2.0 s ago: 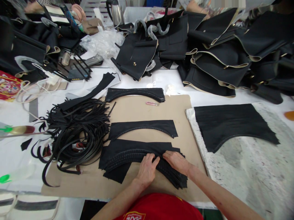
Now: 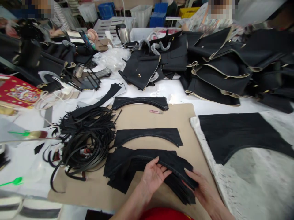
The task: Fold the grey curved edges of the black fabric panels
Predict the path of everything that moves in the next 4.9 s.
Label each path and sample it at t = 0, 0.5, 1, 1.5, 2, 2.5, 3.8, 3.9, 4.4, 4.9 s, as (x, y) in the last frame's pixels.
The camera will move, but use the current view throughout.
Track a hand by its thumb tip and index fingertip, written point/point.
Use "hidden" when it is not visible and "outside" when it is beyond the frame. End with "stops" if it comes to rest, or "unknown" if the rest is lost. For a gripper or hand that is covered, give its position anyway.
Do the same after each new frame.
black arched fabric panel: (154, 156) (158, 147) (149, 139) (150, 135) (159, 131) stops
left hand: (158, 157)/(163, 156) (118, 147)/(117, 144) (122, 140)/(119, 136) (124, 137)/(121, 136) (132, 129)/(130, 130) (132, 126)/(129, 127) (129, 129)/(127, 131) (129, 129)/(127, 131) (133, 125)/(130, 122) (142, 133)/(147, 129)
right hand: (189, 169)/(185, 168) (190, 153)/(191, 147) unknown

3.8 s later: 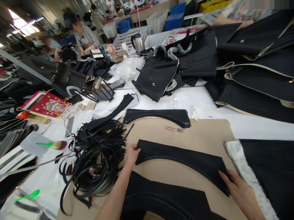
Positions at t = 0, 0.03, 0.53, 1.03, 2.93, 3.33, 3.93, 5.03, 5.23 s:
black arched fabric panel: (175, 155) (175, 155) (177, 154) (178, 154) (168, 149) stops
left hand: (140, 149)/(138, 151) (140, 149)/(138, 151) (144, 147)/(141, 141) (155, 158)/(162, 152) (143, 148)/(143, 140) (134, 142)/(136, 135) (151, 153)/(157, 148) (113, 169)/(119, 159) (131, 181)/(136, 174)

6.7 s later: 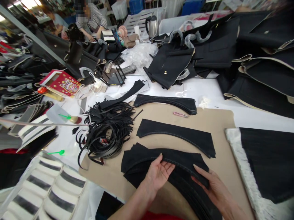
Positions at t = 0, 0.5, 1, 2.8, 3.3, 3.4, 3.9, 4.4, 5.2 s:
black arched fabric panel: (164, 156) (174, 155) (174, 135) (171, 132) stops
left hand: (160, 154)/(166, 155) (140, 146)/(138, 145) (144, 130)/(142, 129) (143, 130)/(139, 133) (142, 131)/(139, 133) (142, 131)/(139, 133) (141, 131)/(139, 134) (149, 130)/(147, 126) (159, 139)/(161, 134)
right hand: (194, 167)/(193, 167) (208, 170)/(206, 169) (215, 146)/(212, 147) (211, 145)/(212, 149) (210, 145)/(210, 147) (209, 145)/(210, 147) (209, 144)/(209, 147) (210, 145)/(211, 147) (200, 147)/(198, 144)

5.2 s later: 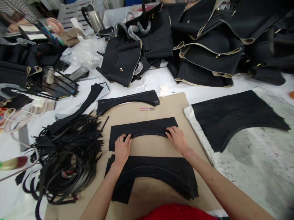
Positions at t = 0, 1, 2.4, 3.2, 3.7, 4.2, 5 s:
black arched fabric panel: (149, 164) (149, 164) (155, 156) (143, 131) (143, 131) (147, 129) (144, 129)
left hand: (132, 141)/(132, 136) (164, 172)/(164, 169) (114, 163)/(113, 160) (114, 144)/(112, 144) (114, 143)/(113, 145) (114, 144)/(111, 144) (129, 142)/(131, 135)
right hand: (167, 134)/(166, 131) (170, 171)/(170, 173) (195, 160)/(190, 151) (174, 130)/(177, 133) (175, 131)/(179, 134) (174, 131)/(177, 132) (178, 130)/(179, 128)

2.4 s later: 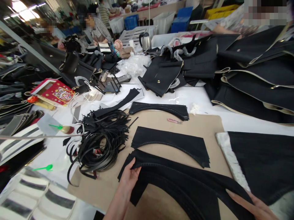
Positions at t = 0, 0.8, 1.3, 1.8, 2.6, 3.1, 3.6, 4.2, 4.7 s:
black arched fabric panel: (177, 170) (167, 141) (167, 141) (170, 140) stops
left hand: (136, 158)/(136, 156) (138, 142)/(136, 141) (138, 141)/(136, 143) (138, 142)/(135, 142) (152, 146)/(155, 140) (154, 147)/(156, 140) (176, 188)/(181, 185) (177, 189)/(180, 186) (181, 189)/(183, 188)
right hand: (229, 193)/(222, 182) (203, 151)/(206, 157) (205, 153)/(208, 158) (202, 154)/(205, 156) (207, 153)/(209, 152) (205, 158)/(201, 155) (192, 202)/(186, 194) (193, 201)/(186, 194) (192, 198)/(187, 194)

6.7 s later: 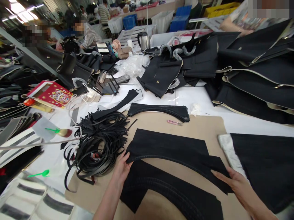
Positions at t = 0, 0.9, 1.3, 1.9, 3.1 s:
black arched fabric panel: (174, 155) (167, 145) (168, 146) (170, 145) (168, 144)

